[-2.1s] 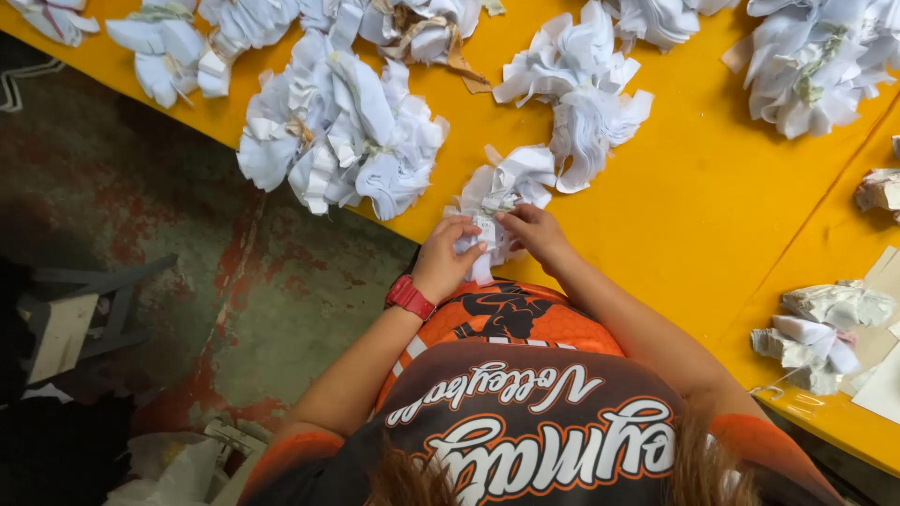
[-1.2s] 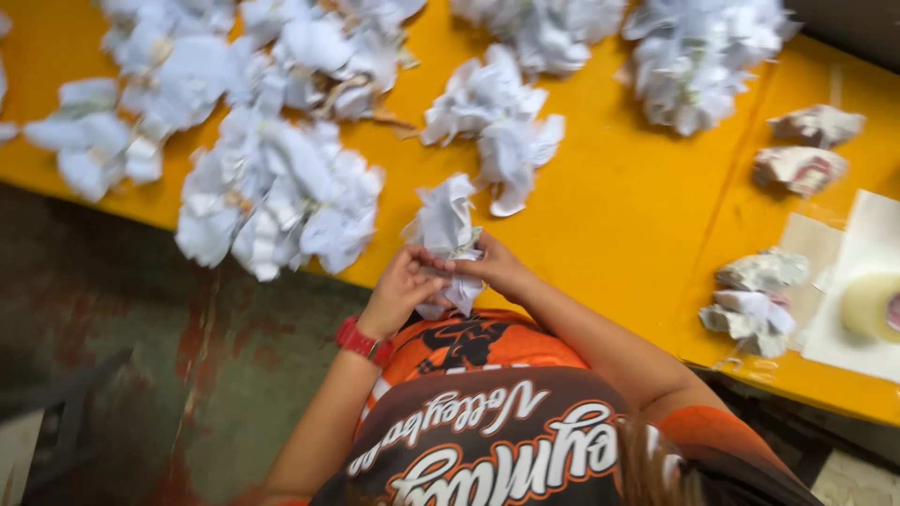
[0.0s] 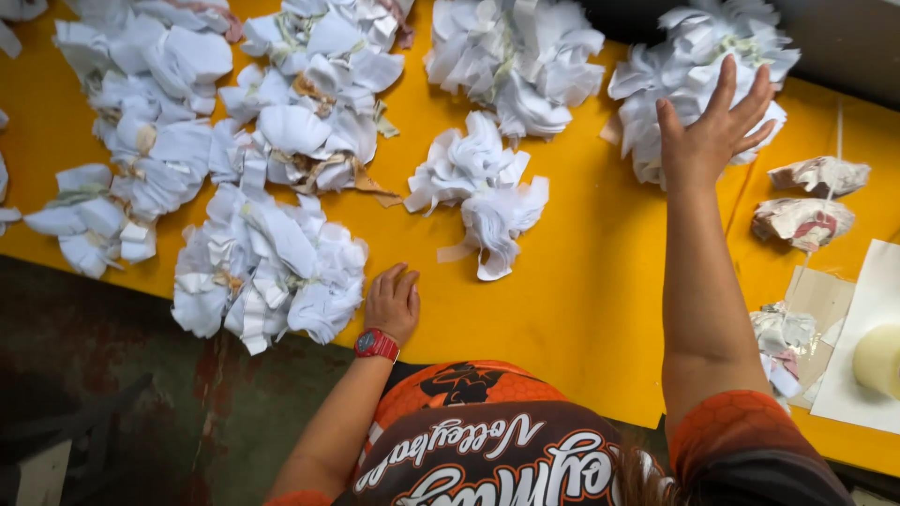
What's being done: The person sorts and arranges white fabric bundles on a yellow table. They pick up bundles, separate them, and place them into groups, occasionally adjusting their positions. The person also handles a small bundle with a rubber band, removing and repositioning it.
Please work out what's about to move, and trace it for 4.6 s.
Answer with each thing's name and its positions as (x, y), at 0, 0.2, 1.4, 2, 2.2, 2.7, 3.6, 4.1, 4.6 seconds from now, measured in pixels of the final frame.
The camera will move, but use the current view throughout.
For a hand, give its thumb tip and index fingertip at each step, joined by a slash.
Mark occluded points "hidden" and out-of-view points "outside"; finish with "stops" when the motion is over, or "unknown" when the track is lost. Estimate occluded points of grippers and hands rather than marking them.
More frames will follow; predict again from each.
white fabric bundle with loose strip: (478, 193) (478, 193) (530, 320) (542, 312) (539, 317) (529, 321) (534, 334) (545, 324) (552, 328)
left hand: (414, 287)/(416, 272) (415, 287)/(417, 274) (518, 377)/(545, 306) (493, 343)/(496, 300) (488, 356)/(491, 316) (512, 391)/(511, 334) (493, 384)/(517, 343) (494, 341)/(513, 346) (505, 353)/(522, 352)
right hand: (659, 98)/(723, 63) (535, 179)/(540, 167) (571, 324)/(548, 295) (558, 334)/(561, 299) (551, 341)/(556, 303) (536, 348)/(537, 309) (544, 346)/(524, 315) (569, 345)/(541, 307) (588, 345)/(547, 308)

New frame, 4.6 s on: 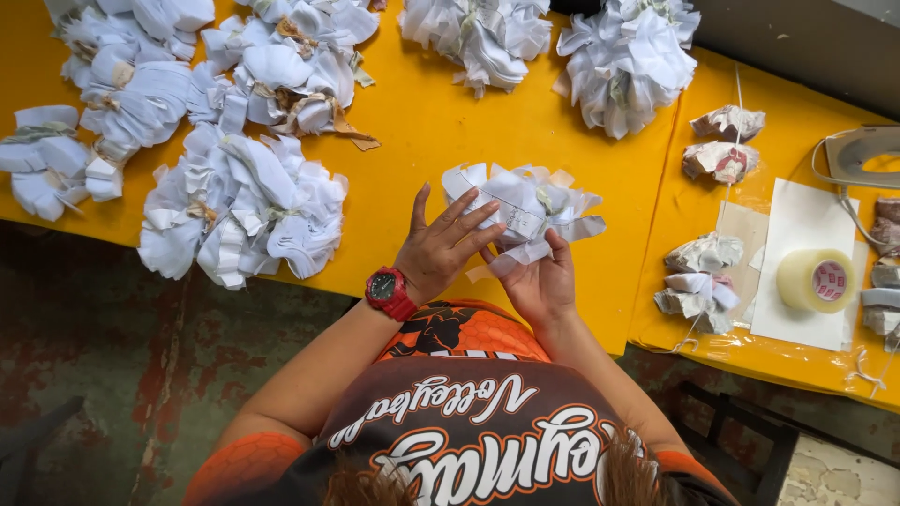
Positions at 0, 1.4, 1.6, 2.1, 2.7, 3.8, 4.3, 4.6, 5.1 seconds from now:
white fabric bundle with loose strip: (527, 208) (632, 187) (642, 186) (612, 217) (567, 250) (546, 247) stops
left hand: (486, 243)/(503, 230) (396, 253)/(396, 227) (395, 252)/(395, 226) (394, 252)/(395, 226) (395, 250)/(395, 224) (389, 245)/(387, 219) stops
right hand: (559, 227)/(520, 204) (639, 216)/(632, 187) (646, 219)/(640, 189) (647, 213)/(630, 203) (571, 253)/(592, 250) (497, 2)/outside (478, 35)/(486, 5) (477, 35)/(486, 8) (481, 39)/(484, 13)

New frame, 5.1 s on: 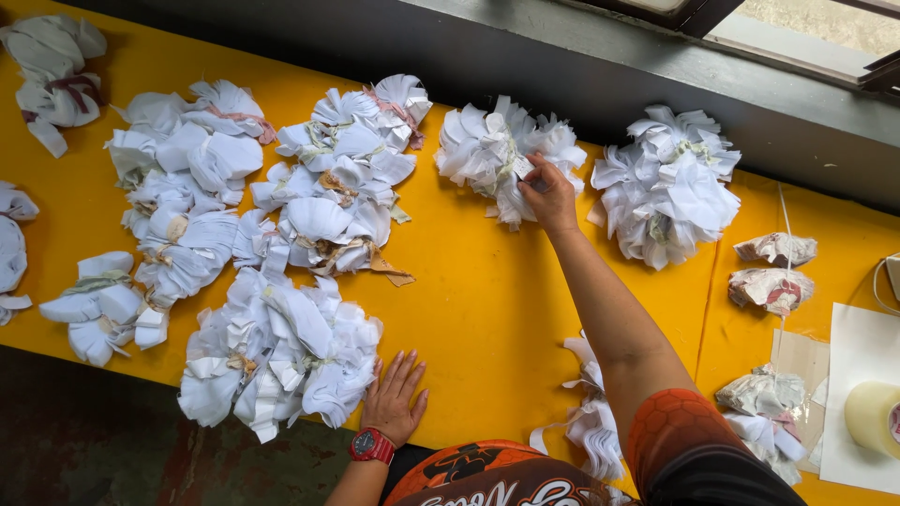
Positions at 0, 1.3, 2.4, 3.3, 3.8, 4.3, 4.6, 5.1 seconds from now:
large ruffled white fabric bundle: (506, 157) (508, 155) (549, 157) (558, 173) stops
white fabric bundle with pale tie: (298, 325) (298, 325) (298, 325) (298, 325) (334, 331) (352, 346) (346, 357) (350, 342)
left hand: (426, 390)/(425, 362) (427, 390)/(426, 361) (429, 389)/(427, 361) (367, 382)/(355, 370) (383, 388)/(373, 364) (400, 402)/(395, 384) (396, 405)/(380, 377) (393, 400)/(376, 383)
right hand: (519, 185)/(523, 163) (496, 183)/(517, 141) (532, 164)/(570, 134) (614, 373)/(630, 345) (467, 365)/(466, 344) (389, 346)/(396, 331) (389, 349)/(394, 339) (385, 338)/(397, 326)

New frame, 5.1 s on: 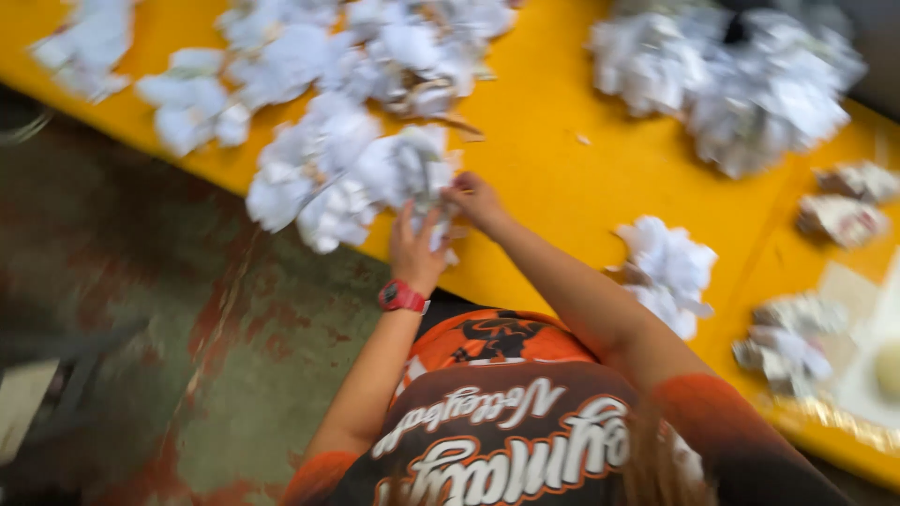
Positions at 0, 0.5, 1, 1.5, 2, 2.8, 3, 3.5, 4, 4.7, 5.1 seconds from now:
white fabric bundle with pale tie: (416, 171) (453, 183) (611, 165) (545, 204) stops
fluffy white fabric bundle: (345, 208) (345, 208) (345, 208) (345, 208) (371, 187) (376, 189) (436, 167) (591, 167) (591, 160) stops
white fabric bundle with tan tie: (302, 162) (302, 162) (302, 162) (302, 162) (302, 162) (302, 162) (302, 162) (302, 162) (311, 164) (437, 205) (441, 206)
left hand: (444, 237)/(435, 211) (456, 221)/(443, 182) (582, 197)/(566, 167) (450, 194)/(443, 174) (382, 234)/(352, 203) (362, 221)/(340, 190) (427, 192)/(398, 155) (568, 224)/(556, 169) (344, 188)/(291, 157) (444, 259)/(435, 231) (441, 256)/(449, 227)
right hand: (442, 190)/(453, 186) (610, 242)/(615, 233) (667, 290)/(678, 282) (677, 273)/(690, 261) (535, 226)/(531, 209) (444, 269)/(431, 255) (516, 266)/(509, 247) (573, 230)/(587, 201) (535, 200)/(544, 169) (452, 249)/(439, 236) (465, 223)/(454, 216)

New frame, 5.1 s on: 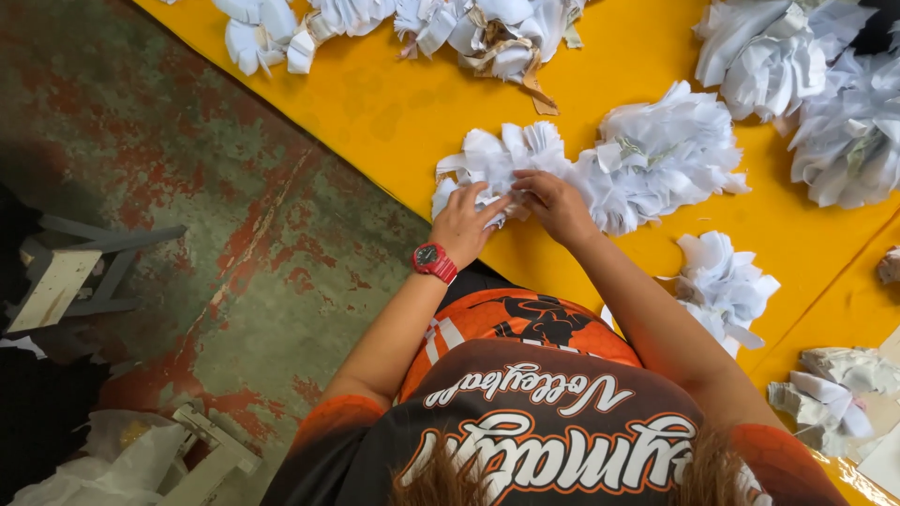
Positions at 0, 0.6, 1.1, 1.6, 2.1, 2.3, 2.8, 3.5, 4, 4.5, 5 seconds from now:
white fabric bundle with loose strip: (720, 291) (720, 291) (720, 291) (720, 291) (726, 307) (711, 304) (732, 314) (769, 280) (757, 281) (740, 280) (740, 280)
white fabric bundle with tan tie: (502, 174) (497, 173) (506, 212) (664, 171) (602, 185) (608, 193) (600, 191) stops
left hand: (492, 225)/(508, 197) (474, 227)/(490, 215) (473, 226)/(495, 236) (687, 202)/(674, 207) (634, 203)/(654, 188) (633, 185)/(646, 165) (471, 186)/(465, 158) (461, 192)/(456, 167) (456, 211)/(454, 181) (406, 166)/(407, 136) (331, 35)/outside
right hand: (524, 196)/(515, 188) (525, 200)/(518, 183) (522, 265)/(539, 192) (672, 242)/(722, 212) (697, 288)/(728, 277) (696, 311)/(758, 313) (760, 339)/(778, 324) (749, 291)/(798, 281) (737, 278)/(801, 280) (480, 191)/(475, 171) (443, 165)/(451, 154)

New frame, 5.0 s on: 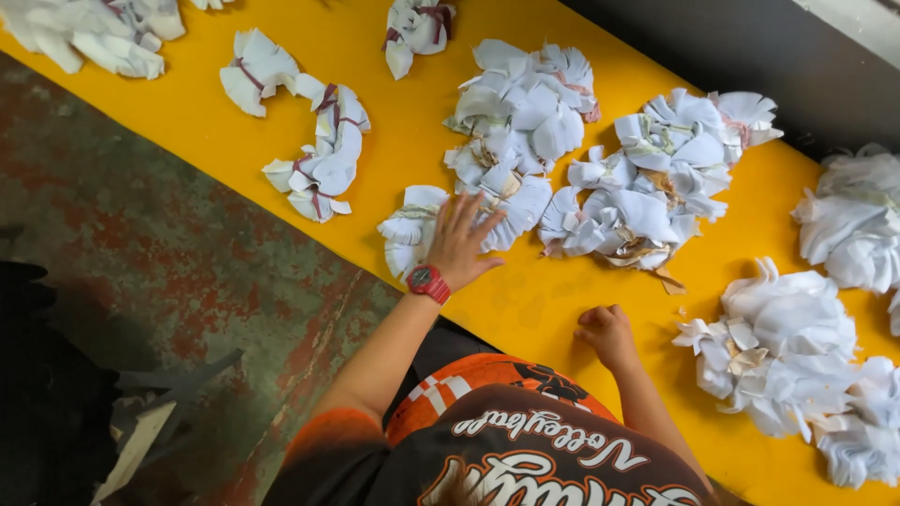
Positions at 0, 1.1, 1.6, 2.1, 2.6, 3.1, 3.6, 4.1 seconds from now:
small white bundle with maroon band: (257, 73) (257, 73) (257, 73) (257, 73) (270, 60) (262, 67) (259, 71) (239, 71)
left hand: (507, 262)/(505, 211) (510, 250)/(517, 195) (302, 142)/(288, 116) (323, 176)/(317, 137) (261, 80)/(243, 46) (252, 78)/(234, 55) (251, 81)/(225, 53) (241, 79)/(207, 51)
right hand: (577, 333)/(584, 322) (582, 319)/(587, 315) (533, 294)/(553, 290) (528, 292)/(546, 295) (522, 287)/(542, 290) (529, 299)/(547, 303) stops

